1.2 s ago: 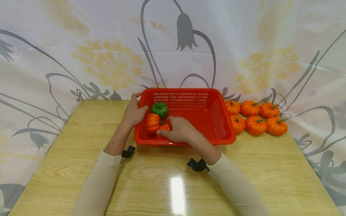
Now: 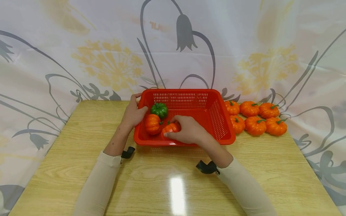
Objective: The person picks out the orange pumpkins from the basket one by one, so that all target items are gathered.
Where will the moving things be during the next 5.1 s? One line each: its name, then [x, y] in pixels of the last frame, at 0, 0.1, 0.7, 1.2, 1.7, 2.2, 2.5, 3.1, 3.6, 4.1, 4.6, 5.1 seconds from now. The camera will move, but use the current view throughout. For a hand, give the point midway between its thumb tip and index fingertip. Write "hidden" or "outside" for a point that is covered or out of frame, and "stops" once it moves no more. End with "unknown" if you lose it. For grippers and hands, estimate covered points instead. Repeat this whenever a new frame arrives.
orange toy pumpkin: [171, 131] [172, 130] [181, 130] [192, 130] [206, 133] [222, 136] [231, 137] [247, 137] [243, 138] [236, 140] stops
right hand: [170, 130] [171, 130] [180, 128] [191, 129] [202, 133] [219, 136] [228, 137] [242, 136] [241, 139] [238, 143] stops

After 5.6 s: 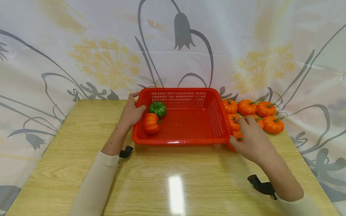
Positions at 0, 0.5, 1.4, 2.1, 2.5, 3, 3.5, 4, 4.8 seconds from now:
right hand: [233, 130] [195, 125] [161, 121] [152, 122] [151, 123] [151, 125] stops

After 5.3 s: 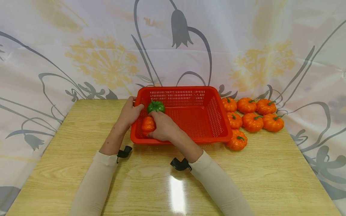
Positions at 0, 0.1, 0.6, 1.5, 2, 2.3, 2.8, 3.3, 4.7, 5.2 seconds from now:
orange toy pumpkin: [149, 125] [149, 125] [150, 125] [169, 122] [183, 121] [190, 121] [202, 122] [222, 122] [258, 129] [262, 134]
right hand: [150, 125] [150, 125] [151, 124] [170, 122] [183, 122] [191, 122] [202, 122] [223, 123] [259, 128] [260, 133]

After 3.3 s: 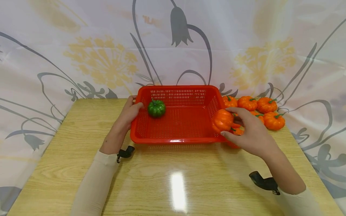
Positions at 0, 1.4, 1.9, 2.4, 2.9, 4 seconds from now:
orange toy pumpkin: [223, 121] [259, 127] [263, 133] [260, 137] [258, 136] hidden
right hand: [224, 122] [260, 127] [261, 131] [259, 134] [257, 133] unknown

